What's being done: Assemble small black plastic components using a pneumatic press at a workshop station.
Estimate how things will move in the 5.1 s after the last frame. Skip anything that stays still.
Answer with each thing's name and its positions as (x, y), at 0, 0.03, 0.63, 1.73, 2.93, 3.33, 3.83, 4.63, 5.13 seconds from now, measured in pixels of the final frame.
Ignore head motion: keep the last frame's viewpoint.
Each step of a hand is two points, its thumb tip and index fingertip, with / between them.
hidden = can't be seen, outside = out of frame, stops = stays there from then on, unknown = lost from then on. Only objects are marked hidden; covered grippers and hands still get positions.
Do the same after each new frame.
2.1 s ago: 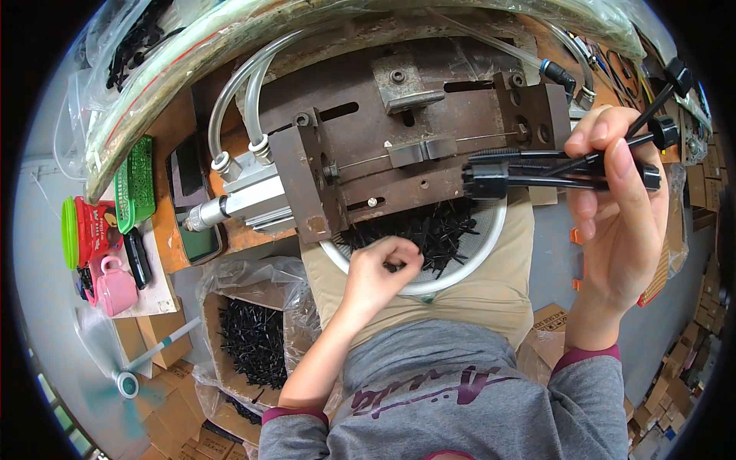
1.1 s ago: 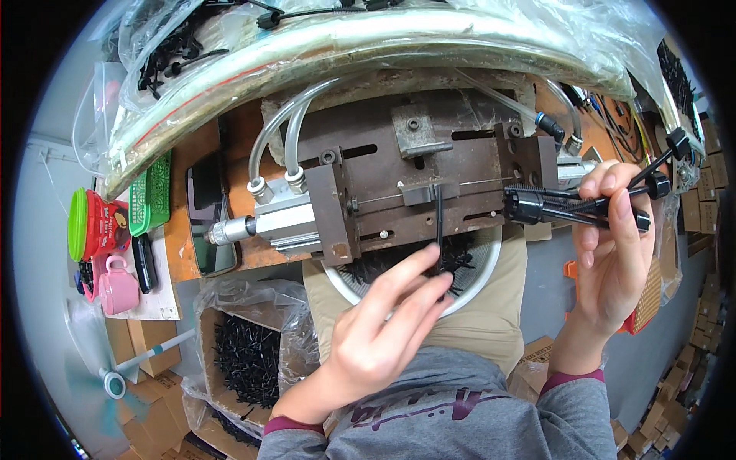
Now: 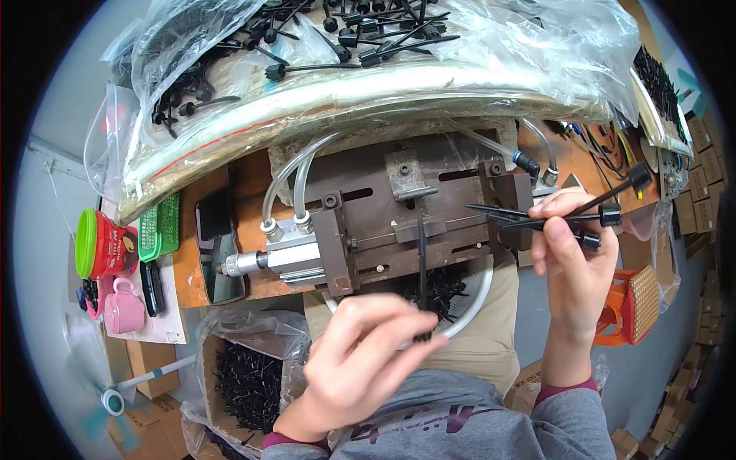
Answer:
bunch of black plastic stems: (561, 220) (557, 221) (516, 246) (483, 238) hidden hidden hidden hidden hidden
black plastic stem with cap: (422, 276) (418, 263) (420, 238) hidden hidden hidden hidden hidden hidden
black plastic stem with cap: hidden hidden (479, 306) (422, 247) hidden hidden hidden hidden hidden
black plastic stem with cap: hidden hidden hidden (464, 301) (412, 299) (387, 286) (386, 281) (422, 218) (422, 217)
black plastic stem with cap: hidden hidden hidden hidden (482, 261) (420, 248) (420, 225) hidden hidden
bunch of black plastic stems: hidden hidden hidden hidden hidden hidden hidden (369, 34) outside
left hand: (438, 340)/(430, 314) (435, 329)/(425, 304) (460, 333)/(449, 287) (455, 324)/(459, 293) (420, 342)/(411, 266) (412, 356)/(388, 319) (412, 343)/(392, 313) (431, 290)/(429, 273) (432, 291)/(430, 274)
right hand: (547, 220)/(542, 209) (542, 224)/(539, 211) (501, 270)/(501, 236) (471, 283)/(468, 244) (470, 297)/(478, 265) (443, 303)/(433, 285) (437, 285)/(433, 267) (397, 42)/(384, 22) outside

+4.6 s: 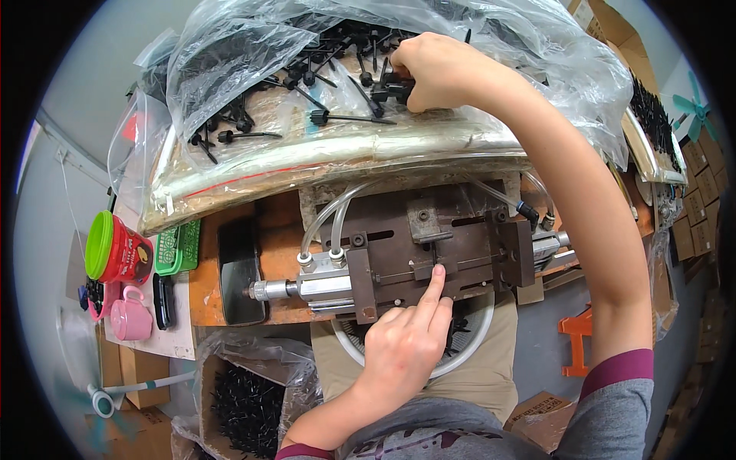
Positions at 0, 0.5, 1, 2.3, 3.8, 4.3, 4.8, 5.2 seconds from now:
bunch of black plastic stems: (398, 87) (449, 25) (472, 33) (539, 82) (527, 279) (532, 296) (532, 292) (542, 303)
black plastic stem with cap: hidden hidden hidden hidden (445, 305) (432, 260) hidden hidden
left hand: (440, 321)/(440, 306) (441, 322)/(441, 307) (431, 282)/(413, 237) (439, 335)/(438, 317) (445, 361)/(449, 348) (432, 323)/(438, 304) (447, 358)/(455, 341) (434, 323)/(437, 306)
right hand: (422, 97)/(412, 76) (421, 26)/(444, 31) (456, 15)/(465, 23) (514, 82)/(509, 73) (511, 271)/(519, 261) (516, 295)/(517, 293) (512, 297)/(513, 283) (518, 308)/(531, 286)

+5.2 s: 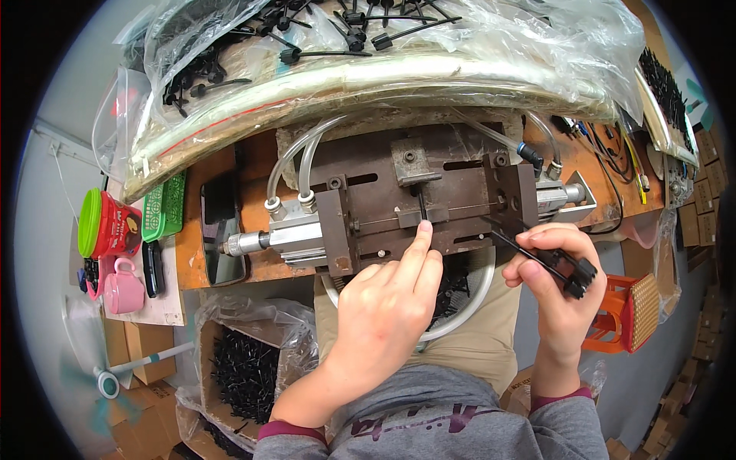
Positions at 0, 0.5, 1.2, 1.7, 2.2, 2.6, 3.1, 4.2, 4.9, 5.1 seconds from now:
bunch of black plastic stems: (546, 262) (498, 268) (504, 273) hidden hidden hidden hidden hidden hidden hidden
black plastic stem with cap: (423, 214) (429, 263) hidden hidden hidden hidden hidden hidden hidden hidden
black plastic stem with cap: hidden (475, 291) (424, 212) hidden hidden hidden hidden hidden hidden hidden
black plastic stem with cap: hidden hidden hidden (510, 280) (495, 243) (424, 212) hidden hidden hidden hidden
black plastic stem with cap: (414, 31) (414, 31) (414, 31) (414, 31) (414, 31) (408, 29) (337, 55) (425, 213) (425, 200) (426, 199)
bunch of black plastic stems: hidden hidden hidden hidden hidden hidden hidden (366, 24) outside outside
left hand: (424, 279)/(426, 260) (480, 347)/(470, 314) (431, 280)/(430, 256) (431, 291)/(433, 266) (431, 282)/(431, 257) (380, 37)/(375, 13) (360, 102)/(344, 58) (433, 293)/(430, 272) (436, 273)/(431, 257) (433, 274)/(430, 254)
right hand: (518, 265)/(534, 240) (469, 295)/(470, 257) (487, 283)/(500, 266) (460, 325)/(502, 255) (472, 297)/(492, 270) (439, 279)/(442, 270) (427, 197)/(450, 174) (397, 38)/(379, 19) outside outside

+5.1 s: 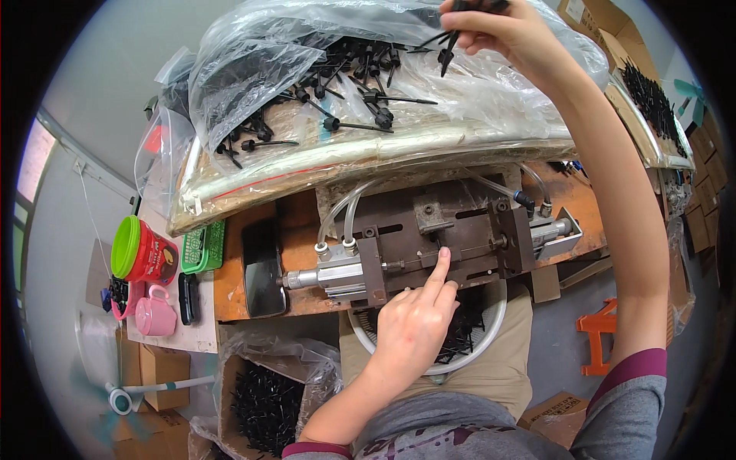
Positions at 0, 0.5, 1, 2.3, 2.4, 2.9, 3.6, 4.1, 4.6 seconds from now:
bunch of black plastic stems: (462, 23) (498, 235) (538, 252) (493, 278) (493, 276) (510, 272) hidden hidden hidden
black plastic stem with cap: hidden (464, 277) (440, 254) hidden hidden hidden hidden hidden hidden
black plastic stem with cap: hidden hidden hidden (481, 309) (477, 304) (439, 254) hidden hidden hidden
black plastic stem with cap: hidden hidden hidden hidden hidden hidden (522, 240) (474, 265) (440, 250)
left hand: (449, 306)/(446, 289) (451, 328)/(446, 280) (448, 308)/(447, 292) (479, 345)/(481, 314) (474, 347)/(473, 316) (447, 311)/(446, 290) (448, 310)/(445, 293) (424, 247)/(410, 228) (338, 127)/(341, 111)
right hand: (447, 17)/(444, 12) (504, 216)/(484, 194) (517, 250)/(522, 231) (486, 309)/(489, 291) (489, 308)/(487, 288) (505, 290)/(504, 277) (496, 286)/(503, 249) (478, 311)/(479, 293) (454, 309)/(454, 299)

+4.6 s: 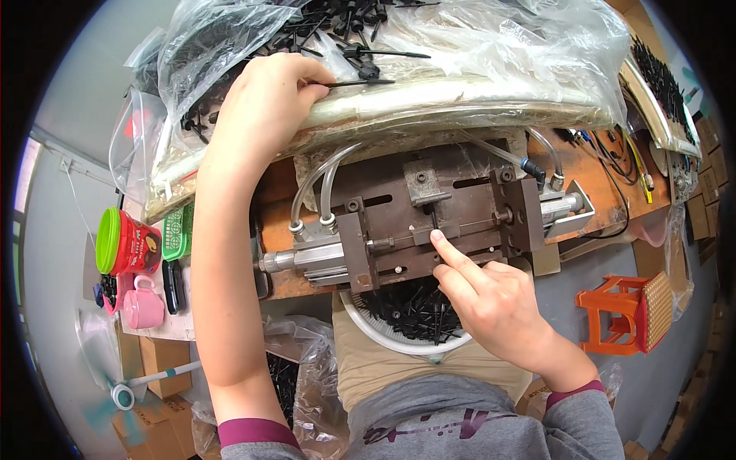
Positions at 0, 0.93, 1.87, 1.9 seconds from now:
black plastic stem with cap: (348, 83) (433, 227) (439, 250) (439, 250)
bunch of black plastic stems: (366, 63) hidden (477, 260) (477, 263)
left hand: (315, 88)/(318, 70) (448, 297)/(444, 278) (471, 333)/(472, 291) (471, 337)/(473, 294)
right hand: (453, 291)/(453, 281) (376, 54)/(381, 46) (456, 243)/(459, 265) (456, 247)/(458, 270)

